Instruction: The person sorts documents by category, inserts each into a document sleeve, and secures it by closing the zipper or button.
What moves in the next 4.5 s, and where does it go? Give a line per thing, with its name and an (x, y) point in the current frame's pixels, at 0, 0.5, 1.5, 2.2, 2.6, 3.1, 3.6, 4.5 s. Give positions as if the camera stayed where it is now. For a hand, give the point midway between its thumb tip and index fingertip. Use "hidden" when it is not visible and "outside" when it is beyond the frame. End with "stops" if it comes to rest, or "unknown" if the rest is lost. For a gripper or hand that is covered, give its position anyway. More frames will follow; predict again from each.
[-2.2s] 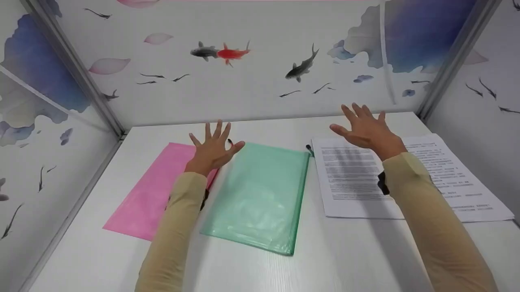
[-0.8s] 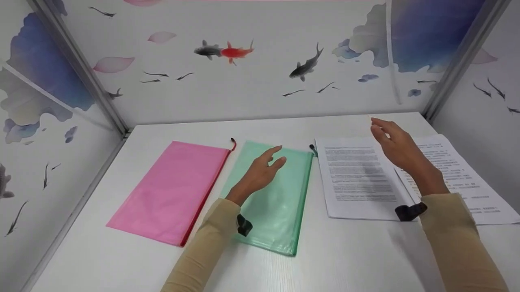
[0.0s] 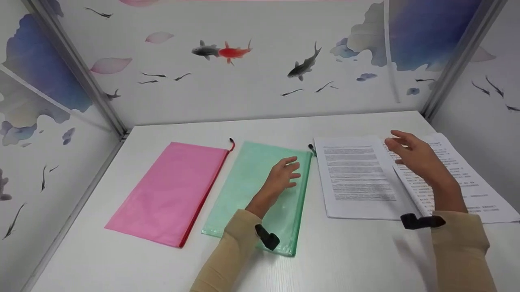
stack of papers with dense small print: (357, 175) (357, 175) (357, 175) (357, 174) (358, 177) (358, 175) (356, 173) (346, 163)
left hand: (301, 162) (311, 166) (320, 174) (323, 173) (325, 178) (330, 181) (324, 179) (313, 173)
right hand: (391, 137) (394, 150) (401, 168) (398, 172) (396, 174) (395, 175) (393, 175) (385, 166)

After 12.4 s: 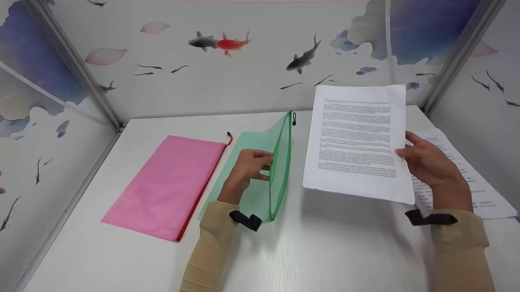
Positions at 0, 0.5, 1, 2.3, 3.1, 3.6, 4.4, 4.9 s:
stack of papers with dense small print: hidden hidden (340, 142) (324, 155) (327, 158) (327, 156) (323, 155) (321, 155)
left hand: (278, 158) (276, 154) (270, 150) (270, 150) (273, 152) (278, 157) stops

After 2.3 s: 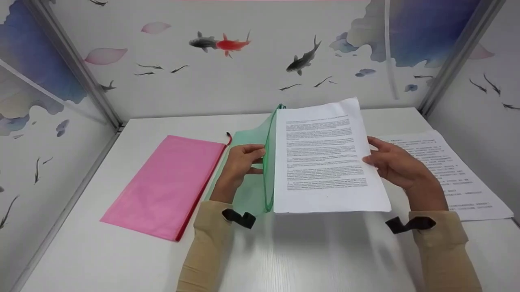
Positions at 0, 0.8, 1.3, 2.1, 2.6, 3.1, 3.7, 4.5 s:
stack of papers with dense small print: (323, 156) (326, 159) (327, 157) (323, 155) (321, 155) (317, 154) (306, 157) (294, 162)
left hand: (270, 150) (273, 152) (278, 157) stops
right hand: (361, 150) (363, 150) (364, 149) (361, 148) (360, 146) (358, 144) (348, 147) (331, 151)

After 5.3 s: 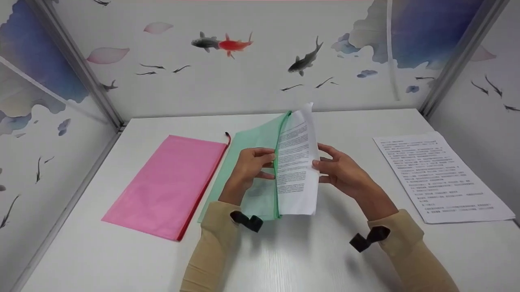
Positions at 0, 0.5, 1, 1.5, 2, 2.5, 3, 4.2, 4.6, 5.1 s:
stack of papers with dense small print: (283, 164) (279, 165) (273, 167) (268, 170) (263, 172) (259, 172) stops
right hand: (315, 154) (307, 156) (302, 158) (294, 159) (286, 159) (282, 158) (287, 156) (299, 109) (301, 105) (297, 113)

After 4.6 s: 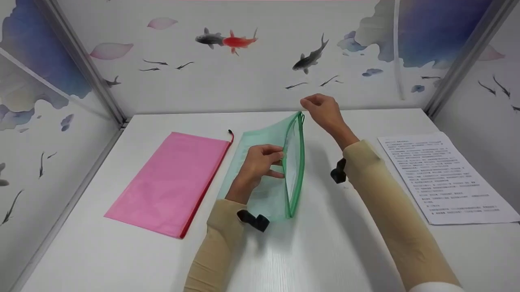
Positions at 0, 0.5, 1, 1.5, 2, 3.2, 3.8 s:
left hand: (288, 153) (288, 153) (289, 154) (293, 159) (299, 167) (311, 161) (311, 132)
right hand: (305, 103) (302, 111) (302, 115) (303, 118) (306, 116) (309, 113) (309, 112)

